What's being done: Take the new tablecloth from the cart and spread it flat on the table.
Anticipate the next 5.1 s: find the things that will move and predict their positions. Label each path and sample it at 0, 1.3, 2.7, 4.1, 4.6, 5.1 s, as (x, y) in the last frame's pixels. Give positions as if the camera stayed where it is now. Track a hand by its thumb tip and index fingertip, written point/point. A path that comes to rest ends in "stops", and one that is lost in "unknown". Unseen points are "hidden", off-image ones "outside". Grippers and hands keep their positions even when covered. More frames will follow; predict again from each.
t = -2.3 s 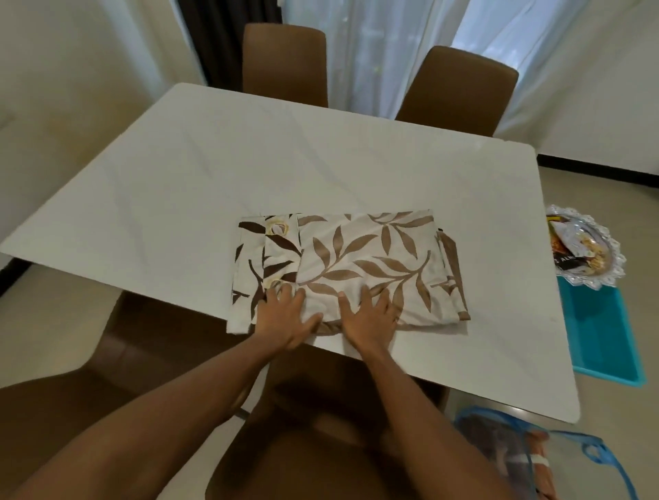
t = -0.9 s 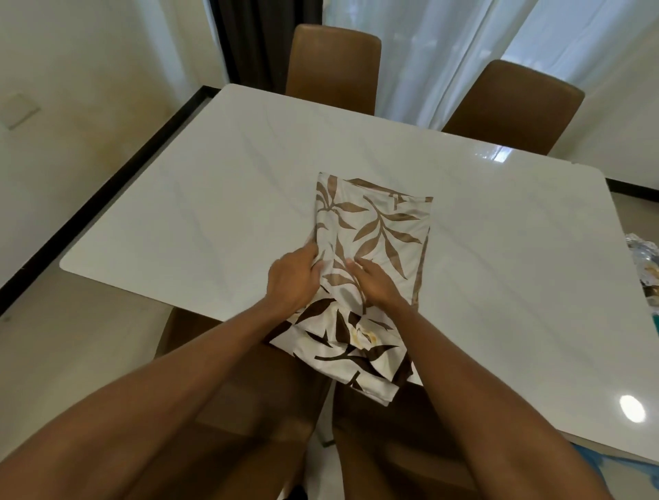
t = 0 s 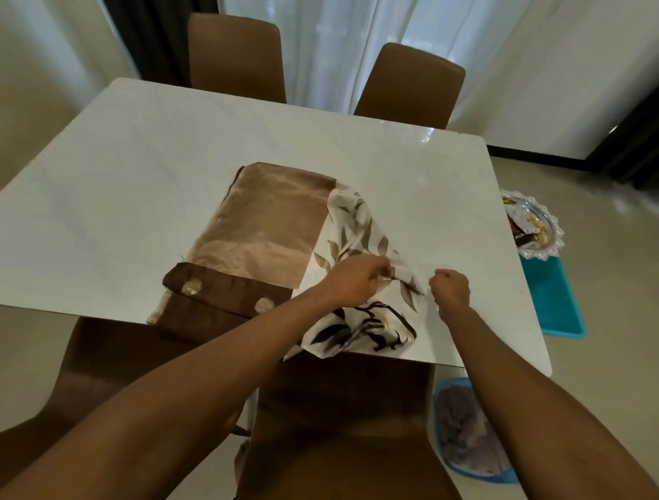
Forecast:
cream and brown leaf-patterned tablecloth: (293, 263) (327, 272) (286, 240) (355, 230) (370, 229) (367, 230)
left hand: (373, 274)/(389, 275) (325, 292)/(313, 243) (261, 231)/(266, 199) (415, 316)/(414, 294) (437, 265)/(437, 265) (339, 213)/(342, 214)
right hand: (434, 283)/(432, 272) (364, 269)/(381, 249) (254, 265)/(279, 245) (438, 304)/(447, 291) (479, 302)/(472, 296) (382, 272)/(388, 263)

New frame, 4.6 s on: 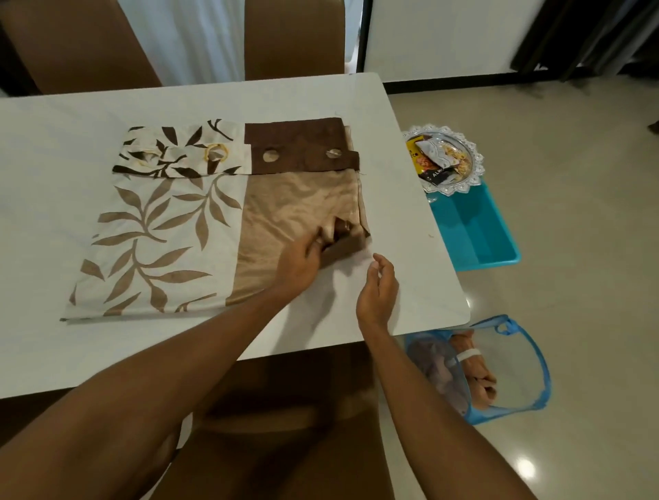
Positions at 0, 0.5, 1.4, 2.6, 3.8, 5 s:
cream and brown leaf-patterned tablecloth: (229, 216) (236, 217) (135, 233) (94, 255) (125, 228) (112, 221)
left hand: (318, 236)/(323, 234) (192, 206)/(203, 205) outside outside (211, 232)/(190, 217) (149, 219)/(151, 196)
right hand: (376, 264)/(373, 257) (265, 260)/(275, 246) (152, 275)/(167, 253) (80, 319)/(108, 285) (223, 207)/(244, 196) (197, 206)/(212, 188)

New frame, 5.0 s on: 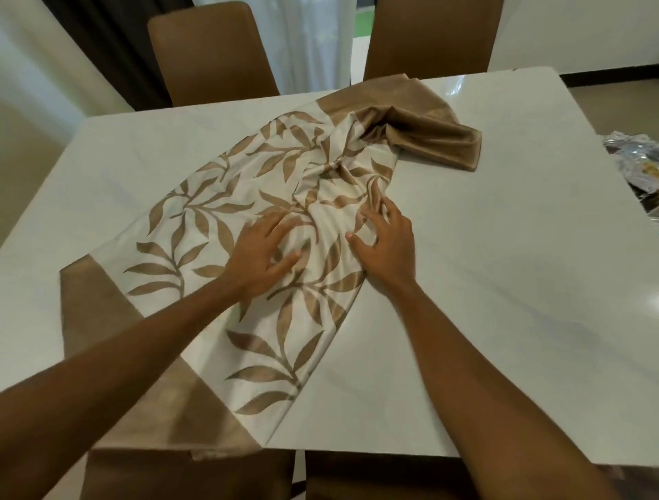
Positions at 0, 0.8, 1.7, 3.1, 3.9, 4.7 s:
cream and brown leaf-patterned tablecloth: (257, 247) (247, 272) (334, 309) (326, 322) (329, 284) (319, 278)
left hand: (298, 248)/(297, 219) (226, 328)/(203, 296) (373, 403)/(320, 371) (274, 337)/(258, 331) (317, 214)/(302, 191) (286, 262)/(264, 234)
right hand: (347, 234)/(362, 212) (260, 339)/(272, 309) (414, 360)/(412, 326) (389, 334)/(410, 332) (354, 211)/(373, 187) (309, 253)/(321, 233)

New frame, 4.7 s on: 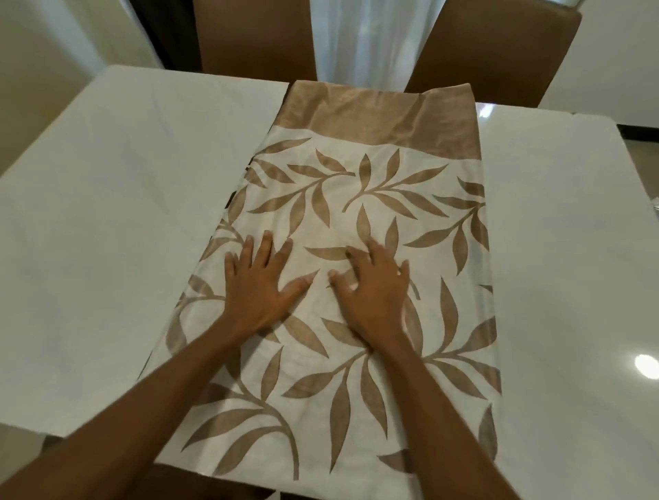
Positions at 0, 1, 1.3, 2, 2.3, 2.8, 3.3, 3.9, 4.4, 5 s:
cream and brown leaf-patterned tablecloth: (340, 299) (292, 308) (285, 319) (267, 336) (258, 354) (273, 340) (311, 344) (346, 319) (381, 315) (403, 337)
left hand: (307, 275)/(287, 238) (104, 388)/(80, 376) (66, 399)/(60, 409) (135, 471)/(139, 435) (163, 495)/(167, 488) (235, 436)/(212, 382) (258, 447)/(210, 372) (377, 384)/(358, 336) (402, 387)/(363, 329) (412, 407)/(394, 366)
right hand: (335, 271)/(349, 249) (156, 410)/(174, 359) (151, 411)/(173, 356) (154, 375)/(173, 341) (172, 435)/(171, 443) (292, 403)/(301, 384) (545, 434)/(549, 424) (463, 420)/(471, 374) (581, 451)/(620, 420) (505, 459)/(496, 402)

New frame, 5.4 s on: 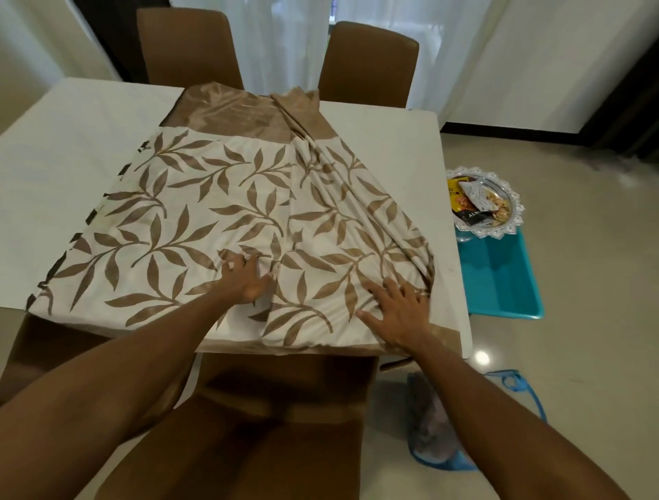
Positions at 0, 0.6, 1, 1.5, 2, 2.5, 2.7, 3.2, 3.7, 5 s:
cream and brown leaf-patterned tablecloth: (257, 227) (272, 230) (291, 219) (297, 219) (306, 196) (313, 186) (313, 189) (315, 192) (317, 189) (305, 183)
left hand: (271, 273)/(252, 254) (293, 277)/(292, 250) (309, 251)/(296, 247) (350, 223)/(337, 206) (359, 163)/(347, 157) (358, 155)/(350, 145) (360, 155)/(351, 146) (361, 153)/(352, 142) (362, 150)/(353, 138) (282, 118)/(265, 118)
right hand: (359, 310)/(367, 283) (348, 258)/(352, 242) (385, 252)/(391, 244) (401, 206)/(402, 198) (407, 163)/(409, 161) (403, 152)/(402, 147) (428, 151)/(430, 152) (438, 151)/(439, 145) (416, 151)/(420, 141) (352, 136)/(361, 129)

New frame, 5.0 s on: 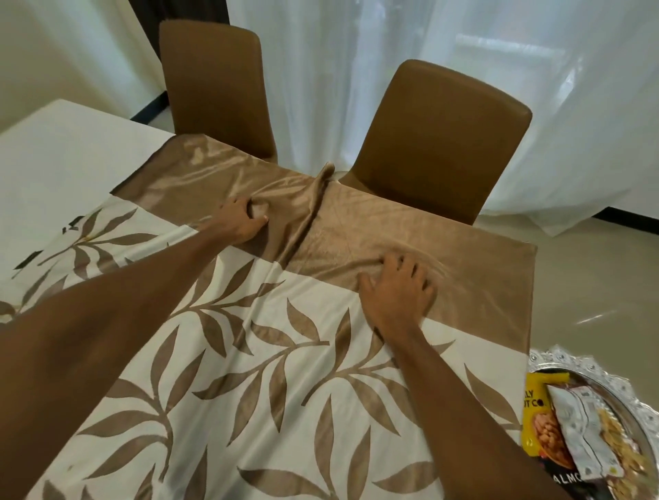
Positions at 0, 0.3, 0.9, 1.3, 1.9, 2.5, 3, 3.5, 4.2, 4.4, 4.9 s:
cream and brown leaf-patterned tablecloth: (268, 330) (260, 328) (263, 316) (260, 318) (265, 333) (221, 393) (200, 463) (190, 458) (15, 457) (14, 453) outside
left hand: (267, 212)/(249, 201) (268, 198)/(249, 192) (231, 190)/(228, 190) (203, 178)/(195, 179) (220, 221)/(208, 210) (135, 403)/(127, 366) outside/(30, 473) outside/(16, 450) outside outside outside
right hand: (364, 272)/(387, 256) (301, 243)/(314, 232) (319, 243)/(334, 233) (317, 241)/(334, 218) (312, 239)/(335, 213) (196, 448)/(217, 400) outside outside outside outside outside

